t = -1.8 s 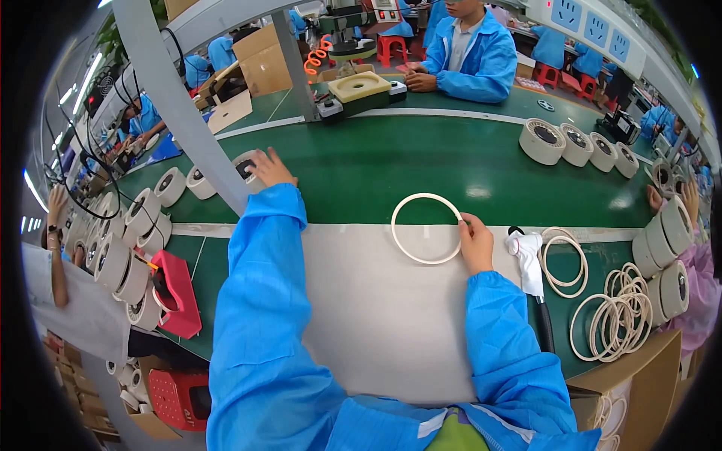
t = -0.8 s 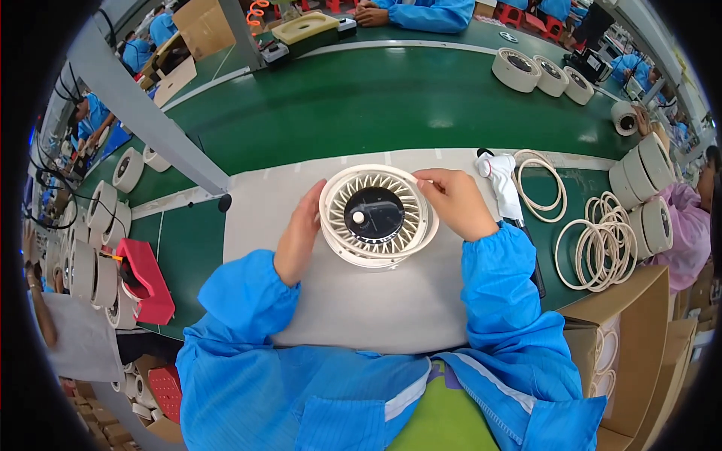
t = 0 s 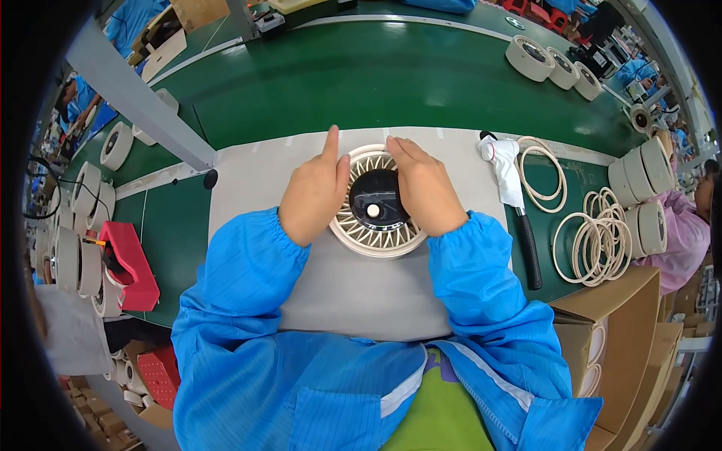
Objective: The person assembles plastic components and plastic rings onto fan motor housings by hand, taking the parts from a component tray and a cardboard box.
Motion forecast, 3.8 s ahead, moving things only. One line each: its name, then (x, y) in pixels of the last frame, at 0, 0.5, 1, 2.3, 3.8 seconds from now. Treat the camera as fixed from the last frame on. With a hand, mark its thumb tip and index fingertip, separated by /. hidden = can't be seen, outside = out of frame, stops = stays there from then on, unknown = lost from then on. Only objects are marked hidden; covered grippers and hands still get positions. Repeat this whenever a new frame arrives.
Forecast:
cream round fan housing: (379, 201) (383, 206) outside stops
thin cream plastic ring: (379, 200) (380, 202) (428, 15) stops
thin cream plastic ring: (544, 179) (544, 179) (541, 176) (395, 207) (380, 196)
left hand: (347, 165)/(339, 147) (372, 171)/(374, 142) (367, 262)/(356, 202) (351, 173)/(359, 160) (251, 91)/(238, 57)
right hand: (406, 167)/(392, 143) (398, 171)/(388, 137) (520, 146)/(530, 139) (417, 167)/(411, 156) (416, 172)/(413, 159)

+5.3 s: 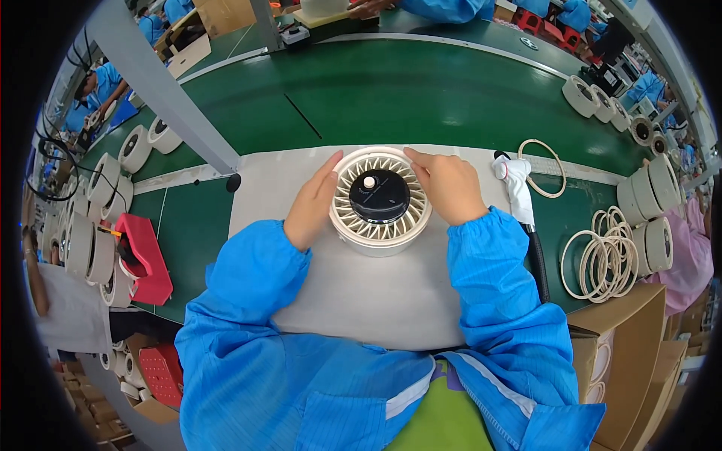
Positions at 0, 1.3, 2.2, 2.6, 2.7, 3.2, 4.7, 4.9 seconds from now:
cream round fan housing: (380, 200) (381, 210) (381, 210) (396, 183) (398, 149) (409, 93) stops
cream round fan housing: (166, 133) (166, 133) (166, 133) (166, 133) (166, 133) (166, 133) (391, 210) (393, 209)
thin cream plastic ring: (380, 195) (381, 210) (381, 210) (397, 179) (399, 141) (409, 83) stops
thin cream plastic ring: (543, 168) (543, 168) (543, 168) (552, 171) (573, 188) (432, 168) (388, 206) (390, 205)
left hand: (334, 171)/(343, 154) (369, 252)/(353, 197) (350, 170)/(330, 127) (378, 238)/(401, 211) (385, 202)/(407, 170) (286, 86)/(270, 55) (332, 163)/(355, 161) (343, 160)/(362, 157)
right hand: (413, 171)/(413, 158) (451, 178)/(451, 149) (430, 154)/(433, 125) (546, 187)/(549, 188) (555, 180)/(560, 182) (478, 163)/(469, 165) (422, 171)/(418, 158) (418, 166)/(413, 154)

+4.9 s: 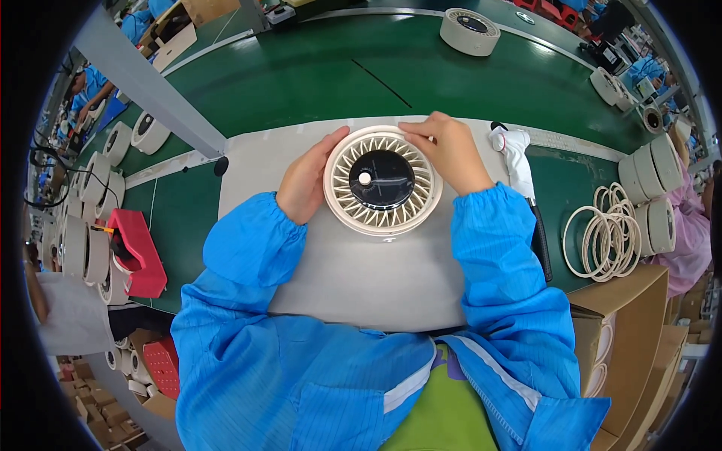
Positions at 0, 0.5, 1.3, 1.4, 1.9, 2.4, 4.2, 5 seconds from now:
cream round fan housing: (381, 182) (381, 182) (393, 180) (393, 184) (370, 68) (391, 10) stops
thin cream plastic ring: (380, 178) (381, 181) (393, 180) (392, 182) (365, 61) outside stops
thin cream plastic ring: hidden hidden hidden hidden (604, 247) (383, 155) (371, 173) (372, 172)
left hand: (329, 135)/(351, 132) (358, 153)/(362, 131) (353, 223)/(317, 145) (365, 256)/(357, 204) (346, 107)/(352, 75) (336, 121)/(349, 111) (343, 146)/(349, 132) (338, 146)/(344, 134)
right hand: (410, 137)/(403, 125) (392, 150)/(393, 122) (522, 129)/(534, 112) (565, 175)/(580, 170) (586, 218)/(588, 226) (428, 143)/(421, 135) unknown

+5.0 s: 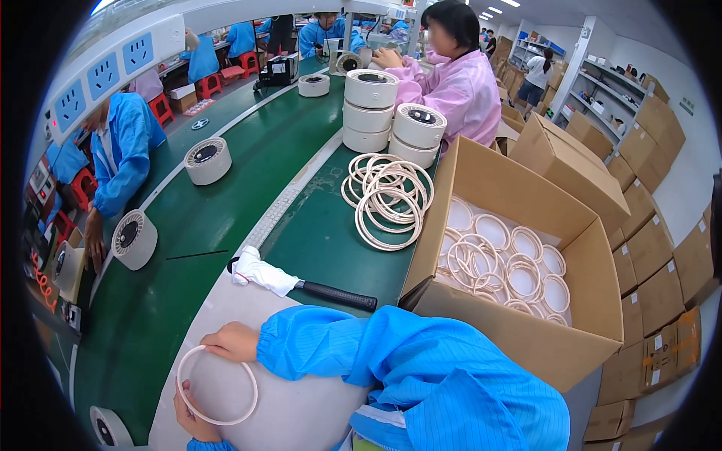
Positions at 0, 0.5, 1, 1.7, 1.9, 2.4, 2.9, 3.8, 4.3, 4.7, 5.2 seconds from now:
cream round fan housing: (111, 428) (111, 428) (111, 428) (136, 402) (200, 416) (209, 411) (210, 412) (220, 399) (224, 401) (224, 400) (228, 396)
thin cream plastic ring: (217, 384) (211, 376) (220, 374) (209, 325) (200, 301) (212, 401) (217, 402) (224, 394) stops
left hand: (186, 391)/(181, 378) (186, 392)/(167, 374) (201, 385)/(180, 367) (175, 413)/(138, 391) (250, 434)/(220, 410) (175, 415)/(180, 395) (183, 400)/(176, 387) (195, 388)/(183, 385) (196, 384)/(188, 378) (192, 384)/(188, 374) (191, 404)/(163, 386)
right hand: (210, 348)/(209, 347) (208, 340)/(209, 337) (220, 338)/(215, 331) (221, 293)/(216, 283) (214, 291)/(206, 280) (204, 354)/(193, 346) (213, 357)/(199, 348) (211, 366)/(187, 351) (207, 382)/(188, 364) (209, 385)/(185, 367) (188, 351)/(167, 326)

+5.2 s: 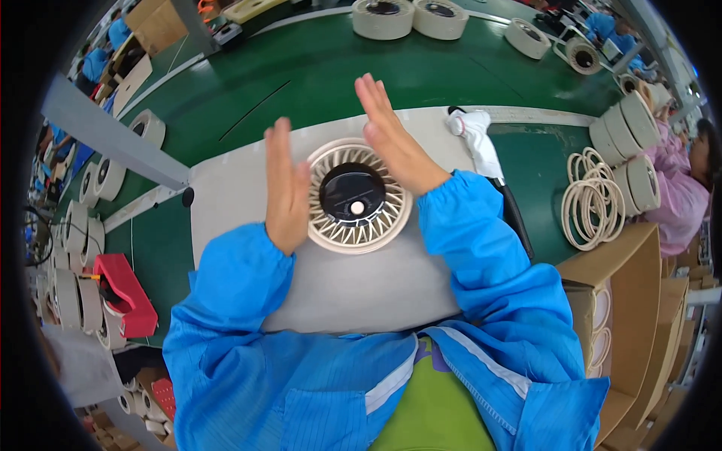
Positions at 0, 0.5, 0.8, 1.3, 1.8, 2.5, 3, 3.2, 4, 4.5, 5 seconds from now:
cream round fan housing: (354, 196) (344, 106) (334, 64) outside stops
cream round fan housing: (147, 131) (147, 131) (147, 131) (147, 131) (147, 131) (147, 131) (147, 131) (147, 131) (174, 118) (305, 182) (300, 191)
thin cream plastic ring: (354, 196) (337, 99) (327, 56) (391, 7) stops
thin cream plastic ring: hidden hidden hidden hidden hidden (632, 215) (350, 149) (414, 164) (343, 153) (410, 119) (330, 183)
bunch of cream plastic rings: (592, 200) (592, 200) (603, 202) (596, 193) (567, 189) stops
left hand: (307, 169)/(292, 129) (329, 157)/(342, 125) (304, 102)/(302, 68) (303, 103)/(297, 69) (310, 112)/(305, 78) (307, 110)/(298, 80) (274, 127)/(288, 111) (305, 133)/(312, 116) (210, 128)/(192, 93) (327, 243)/(342, 203) (265, 150)/(294, 143)
right hand: (374, 124)/(369, 88) (567, 176)/(598, 188) (584, 160)/(608, 174) (573, 171)/(598, 159) (561, 176)/(587, 168) (616, 177)/(643, 176) (362, 131)/(348, 138) (369, 148)/(373, 152) (377, 131)/(376, 120) (445, 98)/(447, 87) (368, 138)/(360, 122)

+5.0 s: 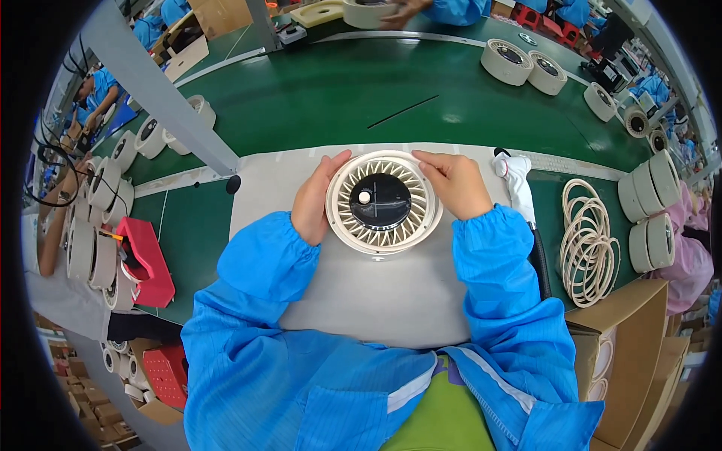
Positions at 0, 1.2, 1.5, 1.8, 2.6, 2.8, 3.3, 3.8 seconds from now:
cream round fan housing: (381, 203) (380, 184) (381, 198) (387, 199) (383, 223) (376, 221) (371, 221) (442, 189)
thin cream plastic ring: (380, 201) (389, 208) (388, 206) (387, 205) (393, 205) (393, 206) (391, 207) (388, 177)
white cloth-wrapped tool: (516, 184) (516, 184) (516, 184) (516, 184) (513, 172) (462, 153) (391, 135) (493, 175)
left hand: (325, 157)/(351, 156) (369, 173)/(368, 160) (365, 177)/(364, 163) (365, 176)/(363, 165) (363, 199)/(355, 163) (364, 196)/(359, 162) (360, 198)/(359, 165) (375, 234)/(397, 210)
right hand: (423, 165)/(417, 149) (387, 183)/(388, 148) (381, 184)/(382, 153) (382, 182)/(382, 155) (490, 160)/(510, 154) (463, 126)/(472, 128) (394, 105)/(416, 96) (509, 157)/(522, 148)

